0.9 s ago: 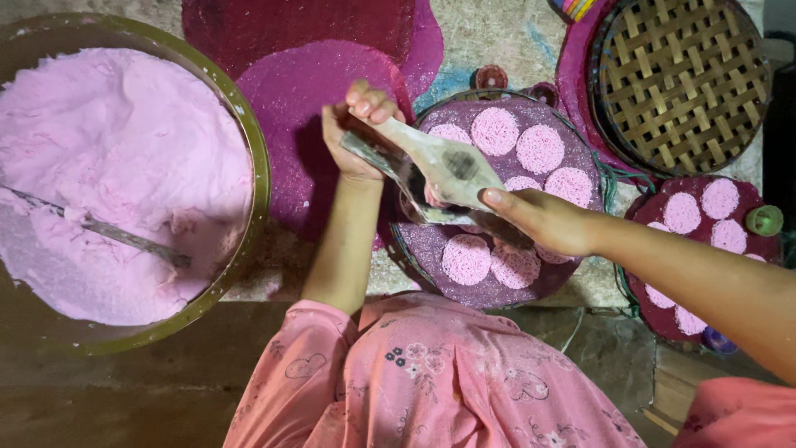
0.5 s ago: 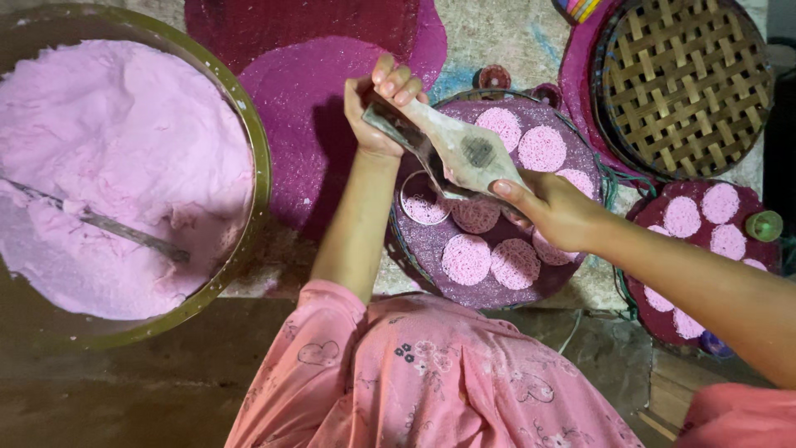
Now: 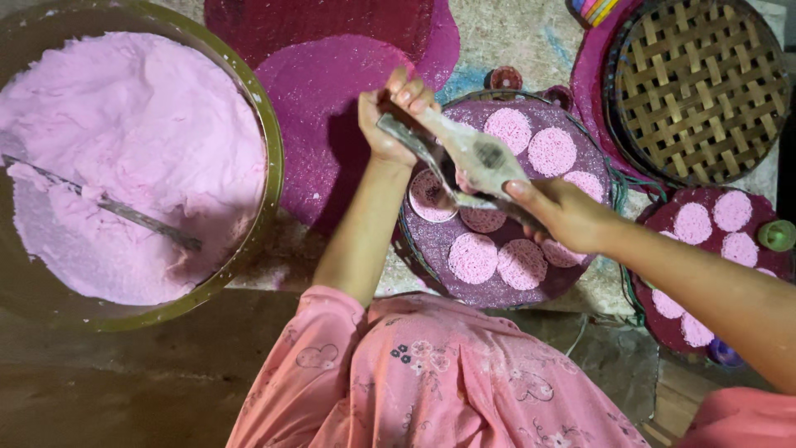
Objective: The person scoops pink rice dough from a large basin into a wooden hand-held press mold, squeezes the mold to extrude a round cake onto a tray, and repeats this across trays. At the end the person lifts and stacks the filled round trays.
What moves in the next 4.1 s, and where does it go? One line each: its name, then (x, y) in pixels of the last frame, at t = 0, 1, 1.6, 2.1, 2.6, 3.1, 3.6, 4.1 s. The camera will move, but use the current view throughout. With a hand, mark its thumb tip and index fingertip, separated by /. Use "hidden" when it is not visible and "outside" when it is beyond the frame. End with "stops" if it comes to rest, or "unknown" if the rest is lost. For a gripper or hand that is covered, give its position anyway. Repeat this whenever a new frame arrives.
wooden hand press mold with brass nozzle: (468, 158) (604, 162) (681, 87) (668, 96) stops
thin pale plastic ring mold: (433, 195) (438, 197) (358, 199) (348, 235) (348, 235) (348, 235) (348, 235) hidden
round tray with purple mesh and pink cakes: (507, 200) (507, 200) (507, 200) (507, 200) (512, 206) (496, 204) (682, 262) (754, 295)
left hand: (372, 76)/(389, 82) (440, 230)/(428, 153) (378, 235)/(326, 171) (421, 194)/(416, 166) (442, 175)/(444, 154) (416, 158)/(419, 135) (619, 202)/(633, 170) (726, 238)/(743, 215)
right hand: (508, 185)/(511, 220) (620, 259)/(568, 214) (671, 131)/(684, 134) (592, 95)/(646, 51) (613, 202)/(634, 183) (599, 250)/(604, 222) (783, 346)/outside outside

